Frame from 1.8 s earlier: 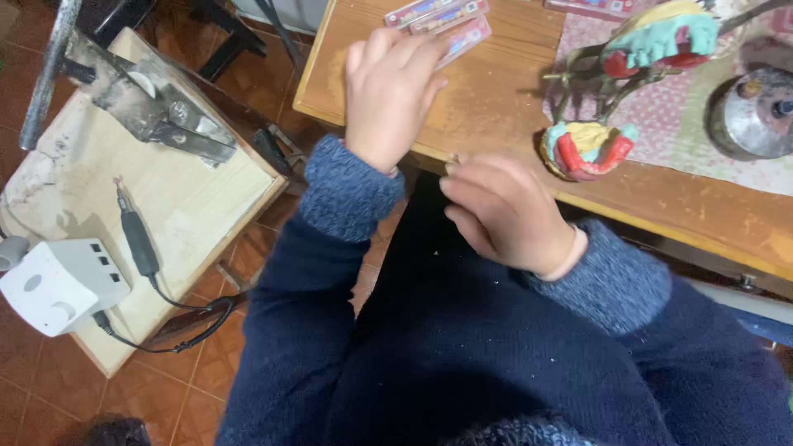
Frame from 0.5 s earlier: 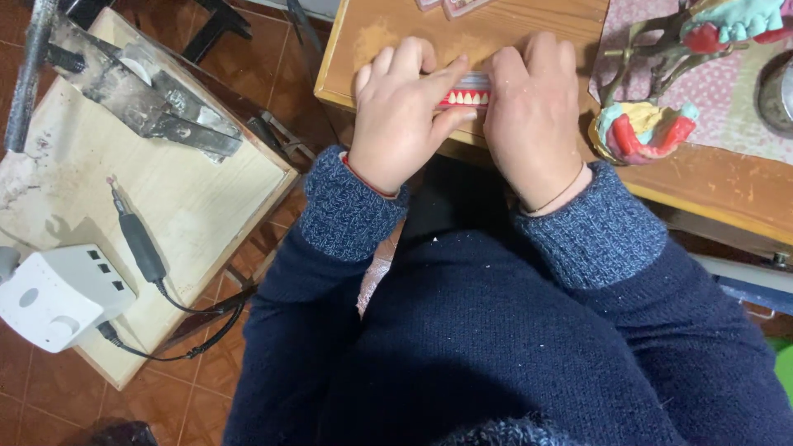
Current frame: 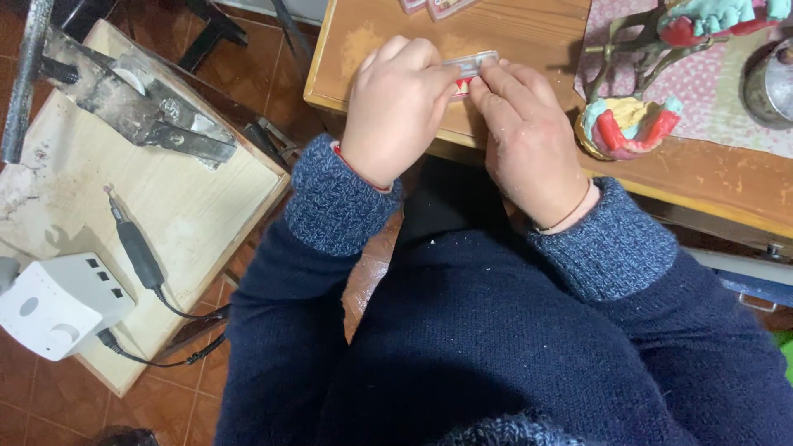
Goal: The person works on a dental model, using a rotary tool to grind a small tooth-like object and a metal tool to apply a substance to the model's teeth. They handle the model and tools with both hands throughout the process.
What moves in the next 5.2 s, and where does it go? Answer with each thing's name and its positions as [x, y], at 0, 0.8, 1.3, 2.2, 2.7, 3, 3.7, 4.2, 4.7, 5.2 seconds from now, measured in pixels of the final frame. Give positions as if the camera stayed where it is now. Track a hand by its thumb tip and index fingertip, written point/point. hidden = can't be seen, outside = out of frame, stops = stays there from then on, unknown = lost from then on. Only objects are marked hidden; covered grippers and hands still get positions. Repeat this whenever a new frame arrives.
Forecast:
clear case with red strip of false teeth: [466, 74] [479, 69] [487, 53] [520, 30] stops
dental model on hinged metal articulator: [654, 72] [654, 72] [654, 72] [654, 72] [651, 63] [669, 73] [687, 73] [682, 75] [676, 72] [674, 73]
left hand: [453, 87]/[454, 77] [453, 96]/[452, 89] [466, 79]/[461, 70] [641, 155]/[655, 135] [712, 48]/outside [725, 61]/outside [702, 47]/outside [680, 55]/outside [732, 74]/outside [722, 64]/outside
right hand: [478, 111]/[472, 80] [487, 120]/[478, 86] [480, 123]/[490, 62] [699, 140]/[718, 128] outside [760, 116]/[788, 102] [748, 112]/[753, 87] [749, 86]/[759, 72] [715, 80]/[781, 39] [721, 81]/[770, 51]

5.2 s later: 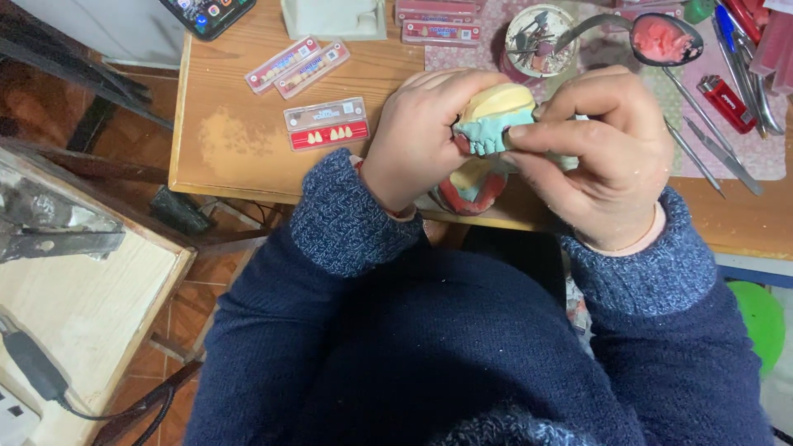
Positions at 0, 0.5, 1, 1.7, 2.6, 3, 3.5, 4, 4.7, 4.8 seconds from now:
dental model on hinged metal articulator: [487, 139] [485, 138] [484, 137] [488, 135] [485, 119] [482, 115] [482, 115] hidden hidden hidden
dark corded rotary handpiece: [32, 362] [32, 362] [32, 362] [32, 362] [32, 362] [32, 362] [32, 362] [32, 362] [84, 317] [121, 314]
left hand: [510, 135]/[507, 80] [503, 131]/[506, 79] [502, 130]/[507, 77] [511, 129]/[514, 79] [509, 109]/[498, 43] [499, 139]/[443, 27] [423, 241]/[417, 216] [175, 258]/[167, 257] [146, 308]/[141, 300] [187, 310]/[179, 299]
right hand: [507, 152]/[523, 134] [506, 147]/[514, 137] [504, 137]/[528, 126] [516, 134]/[525, 125] [585, 121]/[598, 113] [571, 141]/[577, 134] [445, 219]/[472, 221] [289, 253]/[294, 243] [143, 281]/[158, 285] [134, 278]/[140, 295]

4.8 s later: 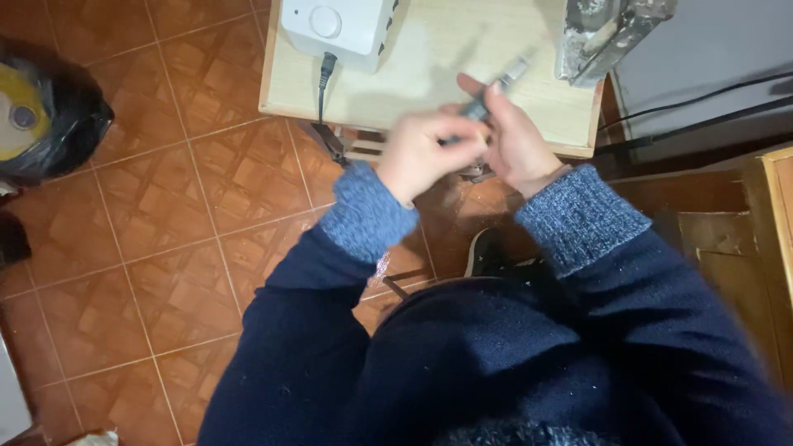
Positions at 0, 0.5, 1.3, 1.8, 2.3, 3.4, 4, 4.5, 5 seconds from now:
small false tooth: hidden hidden [531, 150] [572, 203] [583, 209] stops
dark corded rotary handpiece: [486, 99] [622, 149] [648, 176] [677, 219] [673, 220] [674, 225] [677, 229] [667, 229] [653, 224]
left hand: [479, 145]/[486, 133] [376, 63]/[373, 63] [529, 161]/[541, 138] [567, 217]/[588, 192] [572, 216]/[601, 199] [583, 217]/[596, 199] stops
right hand: [494, 83]/[455, 87] [627, 105]/[601, 112] [551, 177]/[555, 154] [569, 214]/[531, 187] [580, 220]/[536, 198] [580, 216]/[530, 184] [579, 216]/[529, 188] [575, 216]/[528, 187] [565, 214]/[540, 198]

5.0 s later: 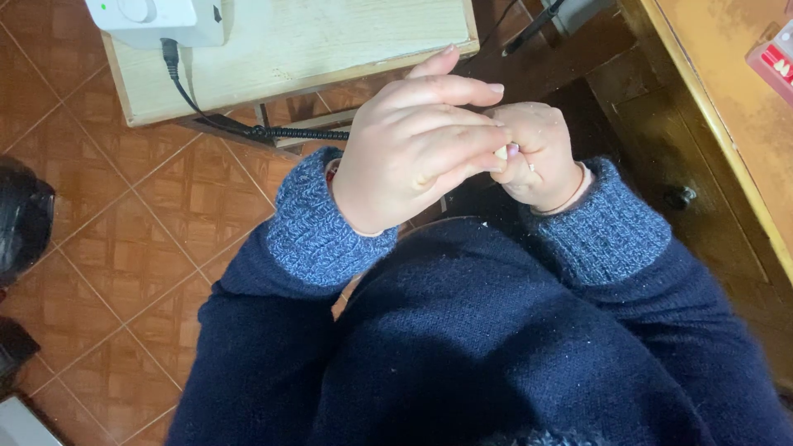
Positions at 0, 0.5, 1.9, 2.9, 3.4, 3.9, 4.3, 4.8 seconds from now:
small false tooth: [501, 152] [498, 144] [494, 135] [511, 156] [511, 158] [514, 159] stops
dark corded rotary handpiece: [513, 149] [521, 141] [541, 135] [524, 153] [522, 156] [525, 156] stops
left hand: [503, 162]/[506, 138] [500, 153]/[498, 131] [493, 142]/[498, 112] [513, 173]/[511, 142] [513, 172]/[515, 151] [514, 174]/[515, 150] [513, 175]/[523, 153] [516, 173]/[525, 151]
right hand: [490, 159]/[476, 148] [500, 150]/[499, 142] [508, 127]/[507, 130] [505, 172]/[476, 150] [498, 172]/[480, 155] [500, 169]/[485, 157] stops

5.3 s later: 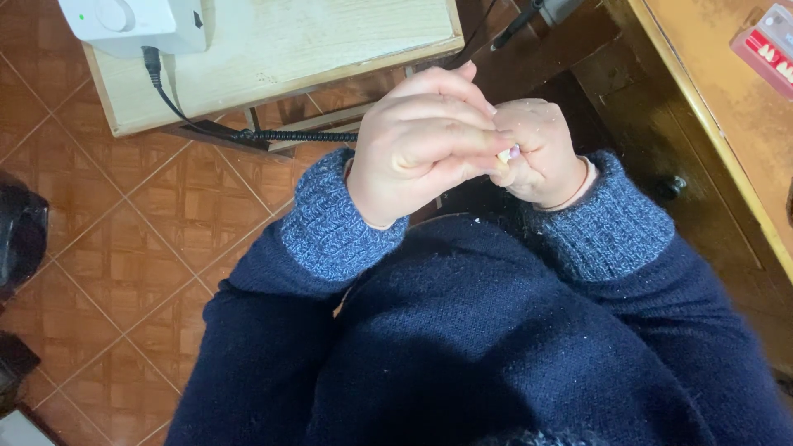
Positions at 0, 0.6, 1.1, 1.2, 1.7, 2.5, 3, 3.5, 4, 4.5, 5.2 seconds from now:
right hand: [484, 171]/[479, 151] [487, 169]/[484, 156] [484, 169]/[506, 152] [485, 169]/[508, 152] [489, 166]/[503, 149] [501, 166]/[467, 157] [492, 167]/[485, 153] [494, 167]/[500, 148] [489, 170]/[498, 148] stops

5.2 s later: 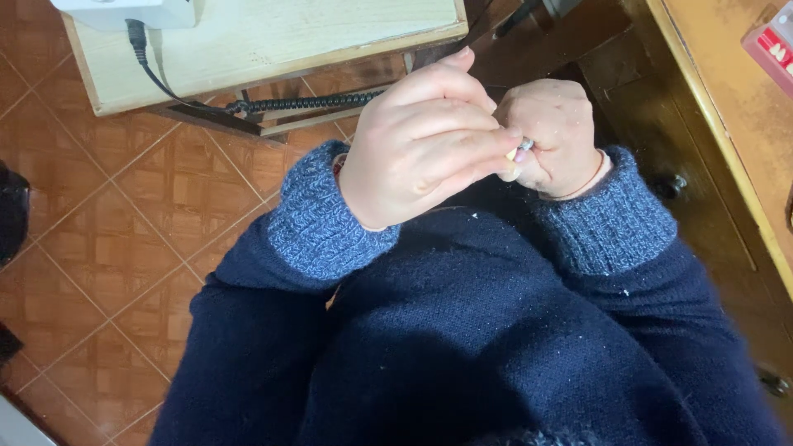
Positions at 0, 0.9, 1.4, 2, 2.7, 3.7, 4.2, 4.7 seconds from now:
dark corded rotary handpiece: [527, 145] [387, 22] outside outside stops
left hand: [511, 169]/[519, 144] outside outside/[220, 4] [560, 266]/[571, 247] [616, 150]/[608, 145] outside outside outside
right hand: [497, 167]/[511, 142] [393, 8]/[400, 2] outside [420, 37]/[417, 61] [633, 322]/[632, 305] outside outside outside

